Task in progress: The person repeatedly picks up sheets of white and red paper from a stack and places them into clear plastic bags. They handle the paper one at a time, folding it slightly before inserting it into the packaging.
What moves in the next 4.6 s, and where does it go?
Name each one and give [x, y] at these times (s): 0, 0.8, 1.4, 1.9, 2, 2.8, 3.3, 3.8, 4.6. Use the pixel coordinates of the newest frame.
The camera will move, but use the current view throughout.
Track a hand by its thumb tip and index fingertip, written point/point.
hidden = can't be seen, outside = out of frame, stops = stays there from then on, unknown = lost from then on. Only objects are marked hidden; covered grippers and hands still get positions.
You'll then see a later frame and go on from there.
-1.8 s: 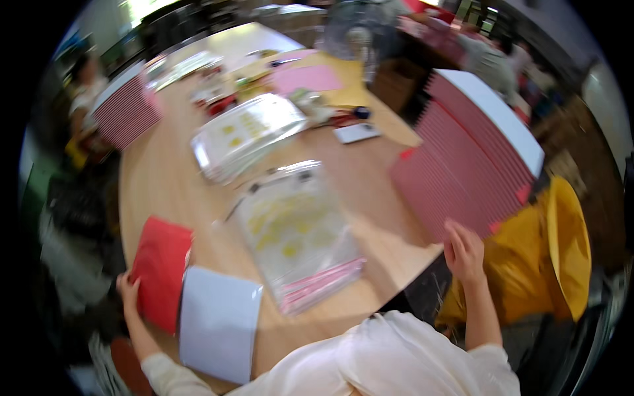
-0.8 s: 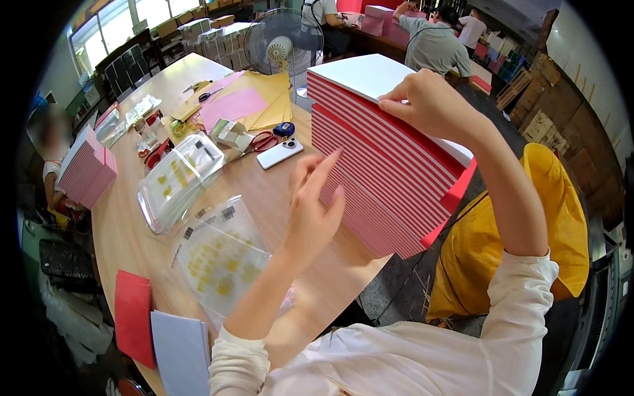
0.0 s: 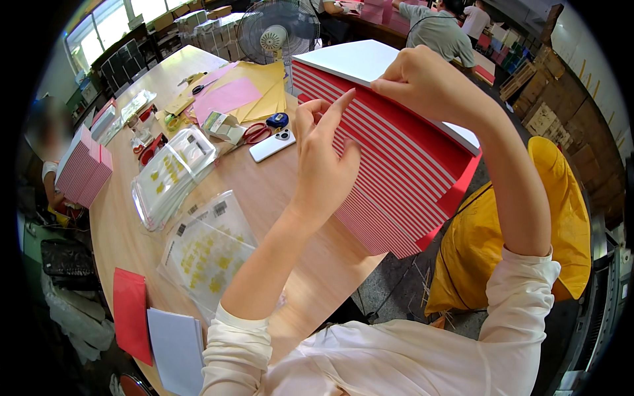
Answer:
bundle of white paper sheets: [369, 67] [367, 69] [385, 70] [382, 79] [384, 79] [405, 81] [291, 261] [249, 284] [256, 275]
left hand: [343, 141]/[351, 94] [344, 144]/[356, 99] [352, 141]/[362, 89] [363, 139]/[365, 98] [369, 142]/[371, 100] [399, 115]/[387, 79] [175, 159]/[103, 115] [216, 287]/[178, 286] [227, 292]/[210, 281]
right hand: [378, 82]/[389, 83] [383, 83]/[384, 85] [380, 90]/[362, 70] [385, 88]/[364, 60] [435, 132]/[402, 79] [455, 119]/[445, 101] [545, 178]/[572, 137] [294, 269]/[289, 262] [294, 268]/[290, 241]

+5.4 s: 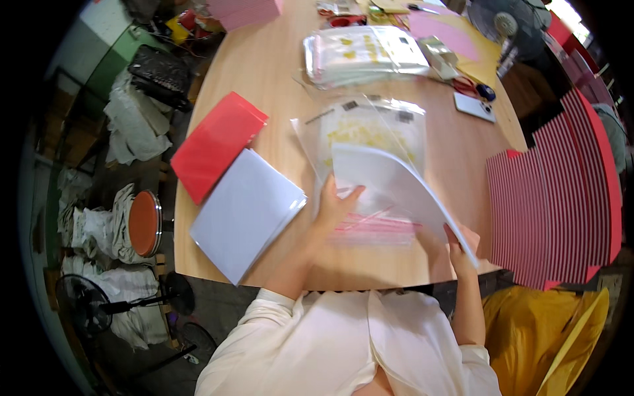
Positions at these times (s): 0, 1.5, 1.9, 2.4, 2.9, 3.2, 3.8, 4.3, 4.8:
bundle of white paper sheets: [396, 188] [419, 264] [418, 266] [416, 268] [418, 269] [418, 270] [419, 272] [424, 268] [429, 251]
clear plastic bag: [352, 153] [360, 163] [362, 160] [364, 157] [365, 159] [361, 159] [360, 162] stops
left hand: [361, 188]/[352, 170] [360, 203]/[358, 195] [386, 199]/[396, 176] [380, 193]/[392, 178] [372, 208]/[376, 195] [368, 203]/[371, 194] [394, 195]/[392, 184] [387, 193]/[387, 187] [370, 206]/[379, 198]
right hand: [449, 229]/[447, 221] [454, 290]/[454, 279] [453, 292]/[452, 280] [450, 294]/[449, 282] [452, 293]/[451, 282] [451, 294]/[450, 282] [450, 294]/[448, 284] [455, 293]/[454, 280] [453, 278]/[453, 268]

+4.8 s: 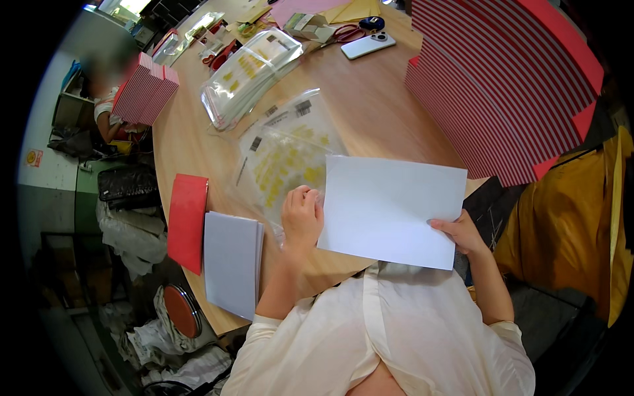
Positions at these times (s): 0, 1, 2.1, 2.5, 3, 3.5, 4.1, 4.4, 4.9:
bundle of white paper sheets: [392, 210] [383, 220] [380, 219] stops
clear plastic bag: [285, 176] [282, 186] [285, 182] [286, 181] [284, 183] [293, 184] [285, 179] [284, 179] [295, 188]
left hand: [313, 204]/[315, 193] [305, 228]/[300, 223] [299, 237]/[294, 231] [298, 234]/[292, 231] [297, 235]/[290, 232] [295, 238]/[286, 234] [292, 238]/[295, 237] [292, 238]/[293, 237] [324, 247]/[321, 257]
right hand: [432, 222]/[429, 212] [423, 239]/[424, 231] [419, 240]/[420, 233] [420, 240]/[421, 232] [423, 237]/[423, 228] [425, 237]/[425, 229] unknown

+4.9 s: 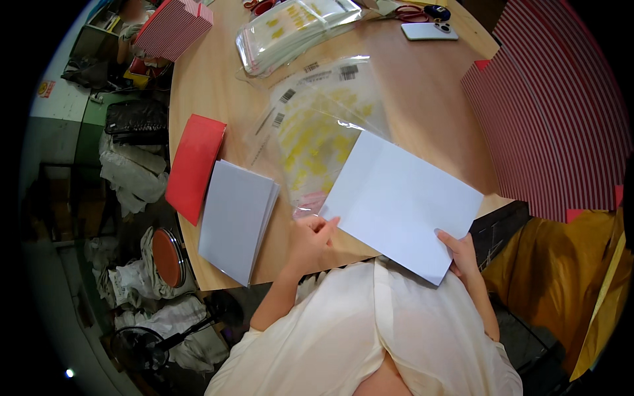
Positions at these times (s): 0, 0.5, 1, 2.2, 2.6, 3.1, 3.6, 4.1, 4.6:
bundle of white paper sheets: [401, 204] [409, 201] [428, 167] outside [292, 38] [322, 116] [278, 97] [343, 148] [347, 159]
clear plastic bag: [322, 153] [328, 152] [320, 143] [308, 102] [305, 86] [322, 116] [278, 97] [343, 150] [348, 162]
left hand: [339, 224]/[333, 233] [379, 185]/[377, 147] [360, 136]/[358, 79] [249, 56]/[237, 42] [247, 55]/[234, 37] [278, 89]/[268, 67] [258, 4]/outside [395, 181]/[409, 172] [340, 239]/[329, 232]
right hand: [441, 231]/[440, 222] [448, 224]/[444, 218] [488, 182]/[482, 175] [372, 19]/outside [366, 9]/outside [387, 59]/[385, 2] [381, 93]/[361, 25] [371, 210]/[371, 197] [374, 211]/[369, 207]

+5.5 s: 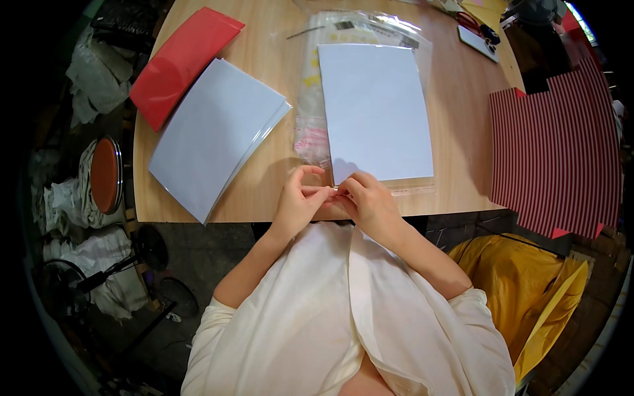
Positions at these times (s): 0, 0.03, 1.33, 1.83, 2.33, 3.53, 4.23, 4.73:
bundle of white paper sheets: [376, 112] [376, 112] [371, 119] [376, 120] [373, 117] [376, 109] [243, 108] [215, 126]
clear plastic bag: [376, 116] [376, 116] [370, 122] [375, 121] [373, 117] [376, 109] [243, 108] [215, 126]
left hand: [328, 189]/[323, 172] [328, 187]/[323, 172] [313, 196]/[314, 188] [312, 192]/[310, 188] [312, 182]/[307, 182] [335, 109]/[322, 102] [197, 108]/[196, 88] [223, 125]/[211, 99]
right hand: [340, 197]/[344, 192] [340, 197]/[345, 192] [442, 263]/[446, 260] [424, 206]/[432, 193] [425, 179]/[428, 178] [378, 193]/[392, 154] [296, 149]/[288, 143] [258, 152]/[261, 156]

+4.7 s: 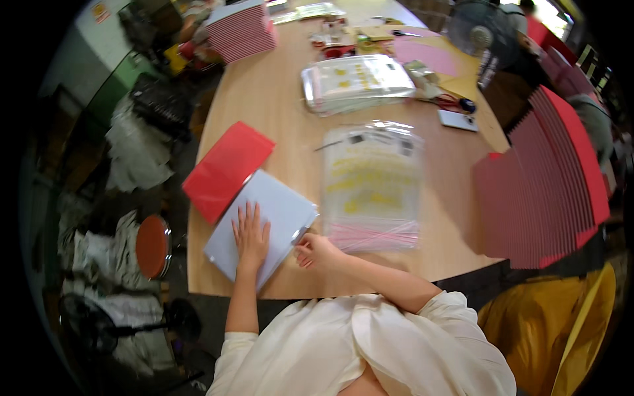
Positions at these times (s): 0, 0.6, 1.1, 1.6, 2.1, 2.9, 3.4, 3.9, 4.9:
bundle of red paper sheets: [582, 147] [582, 147] [579, 138] [579, 137] [582, 144] [581, 145] [587, 137] [602, 127] [400, 195]
left hand: [266, 226]/[256, 206] [426, 198]/[436, 181] [547, 170]/[561, 142] [546, 162]/[561, 135] [549, 160]/[565, 134] [557, 163]/[565, 143] [574, 156]/[582, 158] [550, 107]/outside [352, 192]/[347, 185]
right hand: [295, 248]/[297, 250] [585, 146]/[588, 147] [572, 151]/[578, 149] [576, 148]/[580, 138] [578, 145]/[581, 132] [578, 145]/[581, 129] [577, 154]/[578, 149] unknown

